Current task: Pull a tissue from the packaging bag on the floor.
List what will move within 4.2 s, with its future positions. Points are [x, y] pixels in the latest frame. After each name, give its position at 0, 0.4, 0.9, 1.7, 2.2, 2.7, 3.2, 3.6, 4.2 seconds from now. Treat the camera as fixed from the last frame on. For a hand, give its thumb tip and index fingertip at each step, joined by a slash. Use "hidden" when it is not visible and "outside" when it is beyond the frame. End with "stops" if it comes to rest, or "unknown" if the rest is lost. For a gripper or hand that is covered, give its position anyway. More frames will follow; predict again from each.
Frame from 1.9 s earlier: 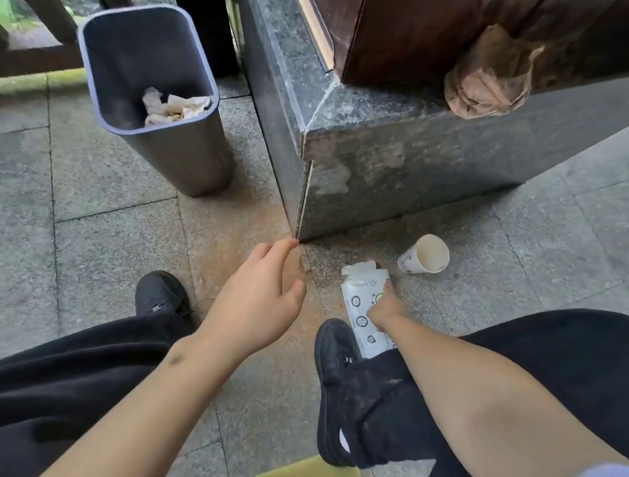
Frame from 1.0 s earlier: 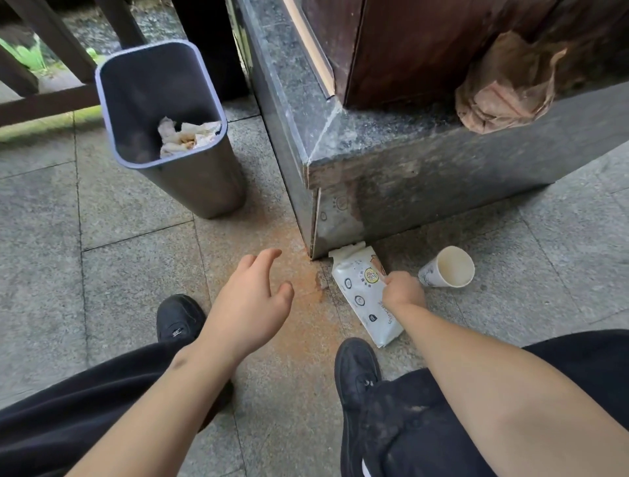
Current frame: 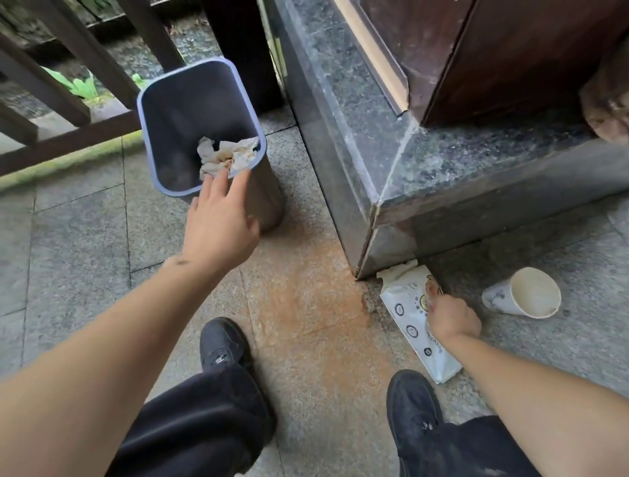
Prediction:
gray plastic trash can: [208, 143] [206, 143] [207, 142] [212, 155] stops
white tissue: hidden hidden hidden hidden hidden hidden hidden [428, 303] [403, 320]
left hand: [247, 219]/[243, 169] [246, 211]/[245, 166] [256, 220]/[250, 176] [251, 229]/[258, 191] [255, 229]/[259, 194] [254, 227]/[259, 194] [259, 229]/[261, 199] [262, 231]/[257, 203] [260, 236]/[253, 209]
right hand: [441, 309]/[437, 310] [440, 309]/[434, 311] [431, 310]/[425, 308] [429, 316]/[428, 321] [422, 316]/[417, 321] [418, 315]/[418, 318] [449, 308]/[443, 308] [447, 303]/[444, 316] [405, 338]/[408, 309]

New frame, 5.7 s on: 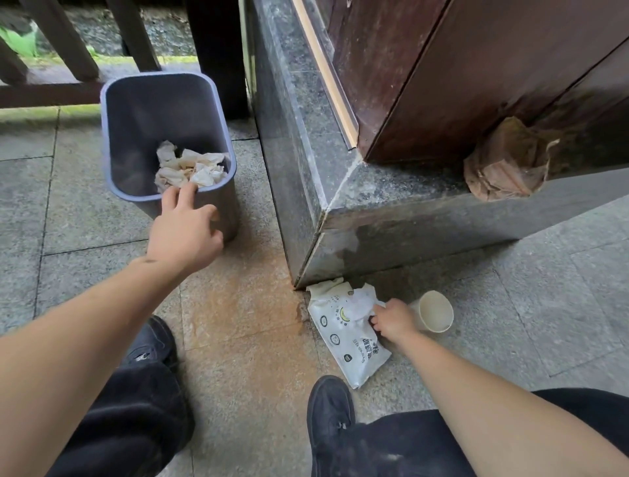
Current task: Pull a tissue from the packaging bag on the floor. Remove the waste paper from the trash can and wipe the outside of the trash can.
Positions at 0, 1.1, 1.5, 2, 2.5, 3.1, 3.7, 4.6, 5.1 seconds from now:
gray plastic trash can: [172, 149] [172, 150] [172, 150] [171, 150] [170, 151] [169, 149] [183, 207] [183, 425] [150, 437]
white tissue: [364, 300] [345, 310] [356, 303] [364, 292] [386, 285] [402, 285] [354, 303] [299, 467] [283, 426]
left hand: [214, 231]/[210, 219] [214, 232]/[210, 222] [217, 232]/[211, 227] [217, 234]/[210, 228] [216, 231]/[209, 225] [212, 227]/[206, 210] [209, 269]/[205, 254] [156, 373]/[157, 354] [98, 390]/[74, 337]
right hand: [374, 305]/[377, 314] [342, 307]/[351, 315] [360, 296]/[362, 302] [386, 282]/[380, 288] [416, 275]/[410, 293] [447, 267]/[434, 286] [360, 294]/[355, 285] [291, 369]/[285, 394] [277, 381]/[274, 364]

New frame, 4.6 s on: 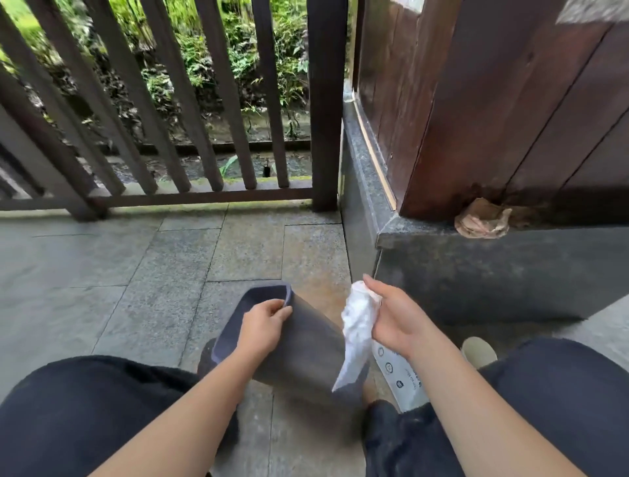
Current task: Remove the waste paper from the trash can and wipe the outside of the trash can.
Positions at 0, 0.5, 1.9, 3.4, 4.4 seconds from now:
gray plastic trash can: [295, 344] [281, 340] [286, 322] [288, 319] [286, 317]
white tissue: [358, 329] [351, 324] [331, 282] [337, 288] [321, 306]
left hand: [289, 308]/[288, 304] [268, 305]/[262, 282] [269, 298]/[269, 272] [271, 307]/[276, 272] [274, 293]/[261, 275]
right hand: [358, 281]/[354, 294] [351, 293]/[349, 295] [337, 295]/[322, 274] [345, 289]/[336, 279] [338, 329]/[324, 295]

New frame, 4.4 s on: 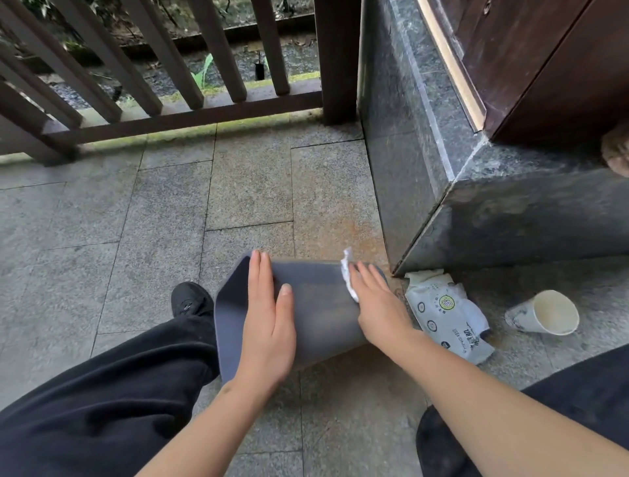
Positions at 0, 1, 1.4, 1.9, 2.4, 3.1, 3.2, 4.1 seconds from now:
white tissue: [349, 273] [363, 266] [335, 272] [353, 267] [390, 263] [355, 272] [334, 264] [370, 279]
left hand: [283, 285]/[261, 253] [288, 287]/[265, 252] [288, 282]/[267, 247] [285, 281]/[262, 248] [296, 282]/[273, 245] [301, 283]/[278, 244] [299, 284]/[281, 245] [272, 282]/[263, 245]
right hand: [373, 303]/[353, 258] [365, 278]/[364, 254] [323, 283]/[329, 249] [362, 281]/[353, 253] [400, 262]/[399, 243] [358, 275]/[350, 242] [337, 276]/[334, 247] [377, 304]/[367, 265]

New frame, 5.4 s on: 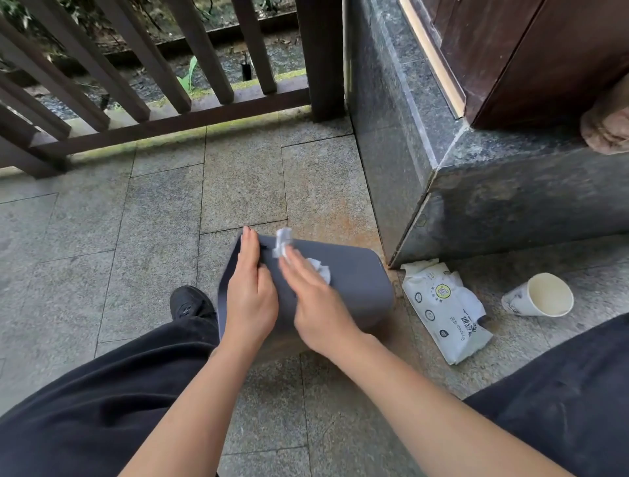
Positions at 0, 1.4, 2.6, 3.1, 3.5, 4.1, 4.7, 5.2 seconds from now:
gray plastic trash can: [300, 295] [297, 299] [303, 298] [321, 304] [306, 357] [327, 389] [320, 400] [317, 374]
white tissue: [293, 254] [382, 252] [342, 247] [432, 260] [425, 296] [421, 329] [311, 303] [361, 275]
left hand: [257, 267]/[248, 231] [235, 256]/[224, 235] [294, 288]/[249, 251] [324, 292]/[309, 250] [296, 326]/[279, 285] [306, 315]/[275, 286] [306, 310]/[272, 280] [296, 301]/[280, 271]
right hand: [305, 294]/[282, 252] [383, 294]/[370, 258] [359, 275]/[340, 243] [434, 260]/[419, 239] [423, 295]/[405, 280] [413, 309]/[409, 316] [346, 356]/[313, 312] [380, 325]/[359, 280]

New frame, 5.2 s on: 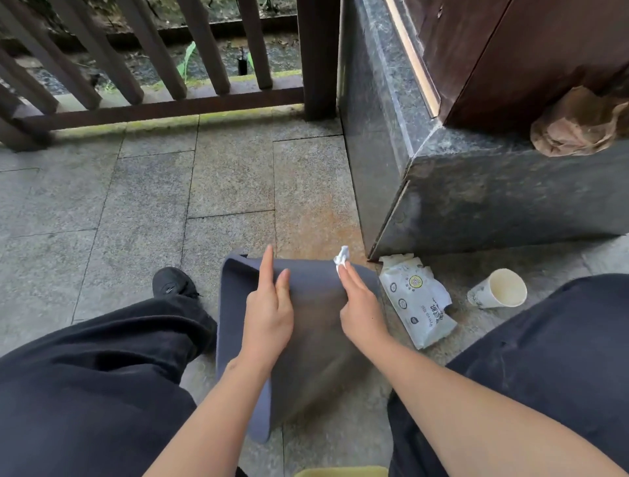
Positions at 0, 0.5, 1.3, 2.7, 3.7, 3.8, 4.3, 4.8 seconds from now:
gray plastic trash can: [298, 339] [293, 335] [293, 356] [292, 353] [292, 353] [292, 353] [298, 355] [298, 360]
white tissue: [342, 258] [352, 253] [351, 285] [292, 273] [300, 289] [312, 296] [346, 304] [306, 315]
left hand: [282, 273]/[268, 245] [268, 268]/[254, 246] [266, 269]/[253, 254] [280, 276]/[276, 256] [281, 277]/[275, 256] [275, 278]/[269, 258] [274, 281]/[268, 260] [271, 282]/[264, 264]
right hand: [356, 304]/[340, 263] [356, 294]/[343, 261] [362, 311]/[349, 285] [302, 327]/[287, 279] [316, 349]/[296, 294] [324, 354]/[304, 299] [334, 345]/[334, 300] [314, 376]/[298, 319]

